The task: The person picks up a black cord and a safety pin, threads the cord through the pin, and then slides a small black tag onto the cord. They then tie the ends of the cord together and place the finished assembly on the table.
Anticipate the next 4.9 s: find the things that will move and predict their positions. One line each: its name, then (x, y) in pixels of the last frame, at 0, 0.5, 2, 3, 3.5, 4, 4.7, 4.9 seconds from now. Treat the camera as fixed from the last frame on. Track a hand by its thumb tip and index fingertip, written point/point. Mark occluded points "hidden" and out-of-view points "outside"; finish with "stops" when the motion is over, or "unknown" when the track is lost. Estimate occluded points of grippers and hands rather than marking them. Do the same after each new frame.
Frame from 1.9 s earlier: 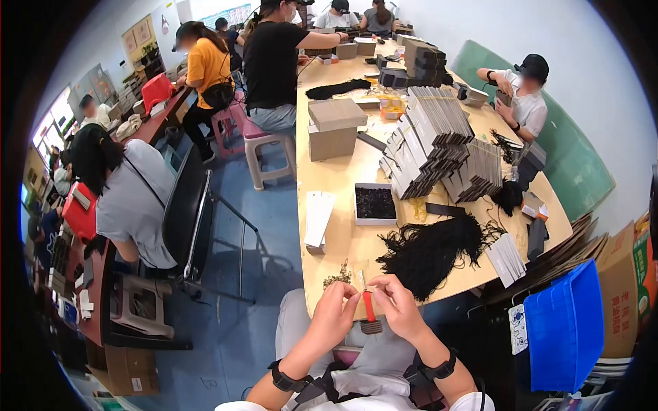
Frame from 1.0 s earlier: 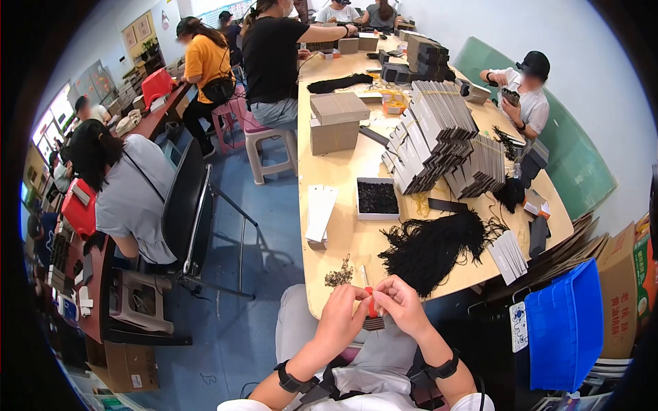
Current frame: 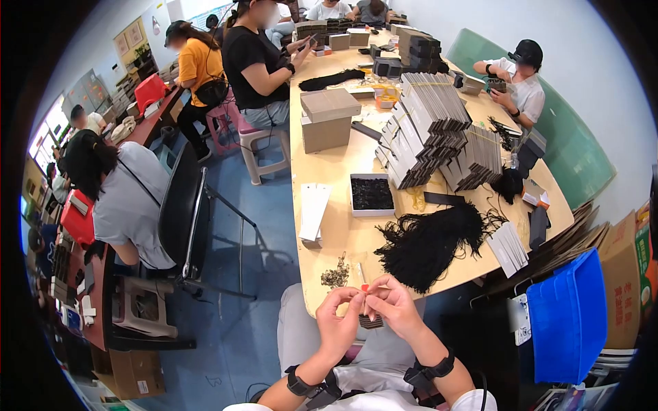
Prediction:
black cord with small tag: (366, 296) (385, 291) (377, 332) (374, 334) (373, 339) (375, 339) (378, 344) (379, 345)
left hand: (360, 296)/(360, 294) (350, 306)/(347, 306) (366, 322)/(372, 323) (370, 330)/(371, 328) (375, 333)/(375, 334) (377, 333)/(374, 333) (378, 339)/(377, 338) (381, 340)/(378, 339)
right hand: (372, 294)/(370, 291) (405, 269)/(399, 266) (389, 333)/(393, 330) (382, 337)/(386, 335) (377, 339)/(381, 331) (379, 340)/(382, 333) (385, 339)/(384, 334) (386, 339)/(385, 334)

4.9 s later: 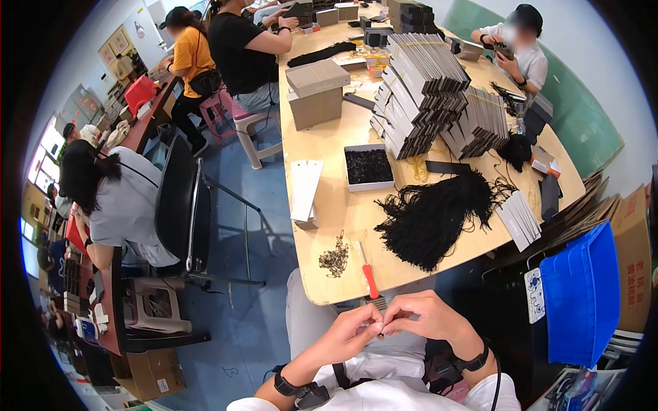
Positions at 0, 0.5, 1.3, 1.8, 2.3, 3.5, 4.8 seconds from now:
black cord with small tag: (381, 333) (384, 321) (374, 296) (371, 293) (360, 290) (367, 301) (361, 300)
left hand: (383, 327)/(381, 325) (378, 317)/(379, 310) (364, 299)/(361, 300) (358, 296)/(357, 294) (348, 291)/(347, 288) (359, 294)/(363, 296) (349, 289)/(354, 293)
right hand: (388, 326)/(386, 320) (389, 317)/(389, 315) (383, 296)/(387, 293) (379, 294)/(381, 291) (375, 291)/(379, 282) (371, 294)/(369, 290) (374, 308)/(375, 294)

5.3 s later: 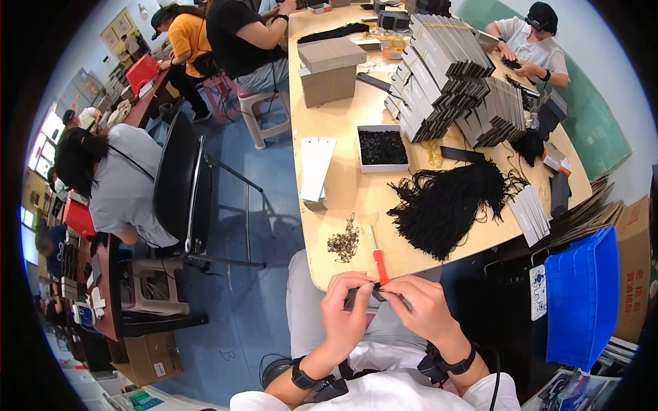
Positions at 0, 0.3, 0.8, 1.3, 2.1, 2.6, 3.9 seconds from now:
black cord with small tag: (376, 289) (379, 290) (378, 290) (376, 288) (389, 284) (393, 289) (384, 295)
left hand: (369, 283)/(366, 283) (374, 284)/(369, 286) (371, 286)/(370, 288) (369, 285)/(370, 286) (380, 290)/(382, 287) (390, 298)/(387, 293) (384, 300)/(387, 296)
right hand: (387, 293)/(389, 289) (385, 295)/(390, 290) (385, 295)/(390, 288) (386, 293)/(389, 287) (404, 283)/(404, 281) (403, 297)/(403, 294) (397, 298)/(395, 295)

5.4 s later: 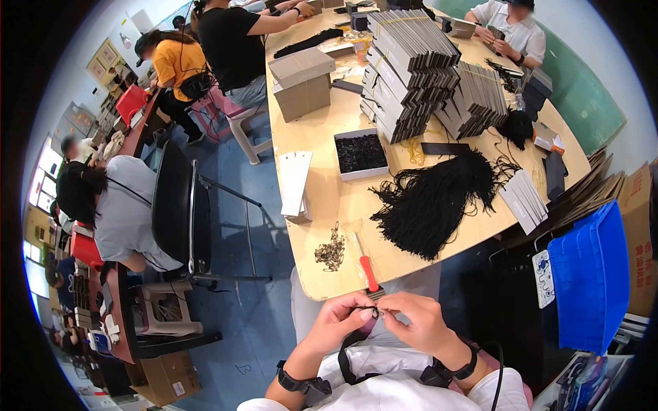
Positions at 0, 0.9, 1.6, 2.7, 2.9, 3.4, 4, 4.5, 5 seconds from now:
black cord with small tag: (371, 309) (368, 298) (373, 296) (375, 289) (374, 290) (374, 292) (376, 295) stops
left hand: (370, 313)/(375, 308) (372, 305)/(371, 300) (372, 304)/(371, 297) (370, 292)/(372, 287) (370, 292)/(373, 289) (373, 295)/(375, 292) (376, 300)/(377, 294) (378, 298)/(378, 296) (380, 302)/(380, 300)
right hand: (383, 313)/(384, 304) (383, 308)/(379, 296) (387, 306)/(385, 300) (387, 293)/(388, 291) (387, 292)/(389, 291) (388, 296)/(389, 288) (390, 297)/(389, 292) (396, 301)/(391, 293) (395, 303)/(393, 296)

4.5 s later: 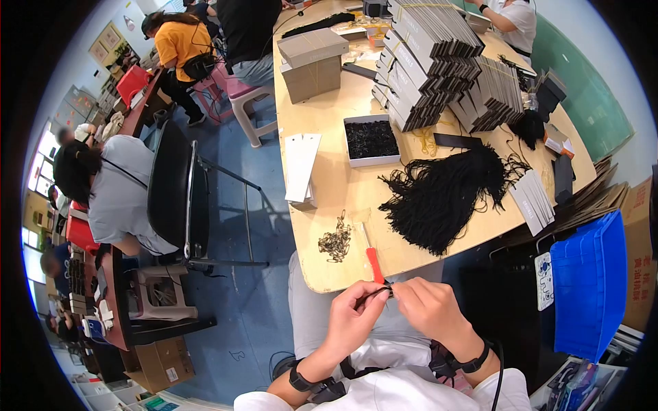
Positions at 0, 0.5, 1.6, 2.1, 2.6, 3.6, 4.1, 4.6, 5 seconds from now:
black cord with small tag: (385, 290) (387, 293) (393, 302) (395, 302) (398, 302) (406, 308) (406, 316) (395, 301) (382, 307)
left hand: (386, 293)/(385, 291) (388, 298)/(387, 295) (389, 305)/(388, 304) (389, 305)/(392, 304) (391, 304)/(393, 303) (388, 306)/(391, 308) (380, 313)/(380, 314) (357, 303)/(355, 299) (330, 286)/(335, 301)
right hand: (404, 297)/(400, 289) (403, 299)/(402, 292) (408, 302)/(408, 299) (408, 302)/(408, 295) (408, 305)/(411, 299) (401, 313)/(404, 302) (410, 316)/(412, 313) (424, 303)/(422, 299) (412, 310)/(413, 306)

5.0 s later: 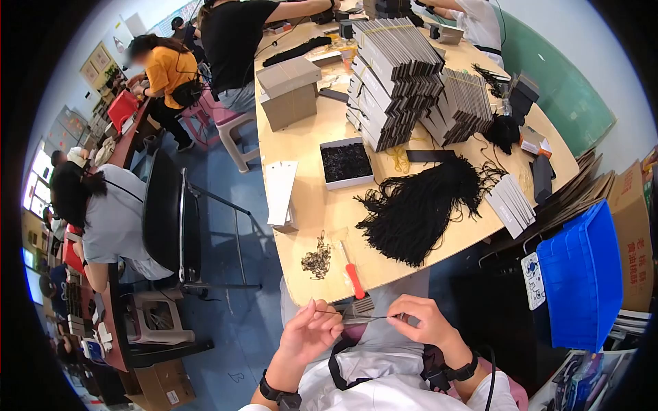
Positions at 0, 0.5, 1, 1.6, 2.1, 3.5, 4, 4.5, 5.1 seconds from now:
black cord with small tag: (362, 317) (362, 329) (359, 339) (357, 333) (363, 331) (384, 321) (387, 329) (379, 338) hidden
left hand: (310, 300)/(317, 314) (309, 309)/(313, 325) (315, 319)/(318, 330) (316, 310)/(322, 325) (322, 320)/(321, 334) (366, 326)/(364, 325) (367, 335)/(363, 331) (371, 341)/(370, 338) (390, 343)/(381, 324)
right hand: (392, 319)/(393, 316) (390, 332)/(391, 330) (389, 344)/(388, 342) (380, 347)/(375, 339) (391, 337)/(389, 337) (402, 323)/(402, 324) (407, 328)/(404, 325) (387, 341)/(390, 337) (375, 350)/(375, 323)

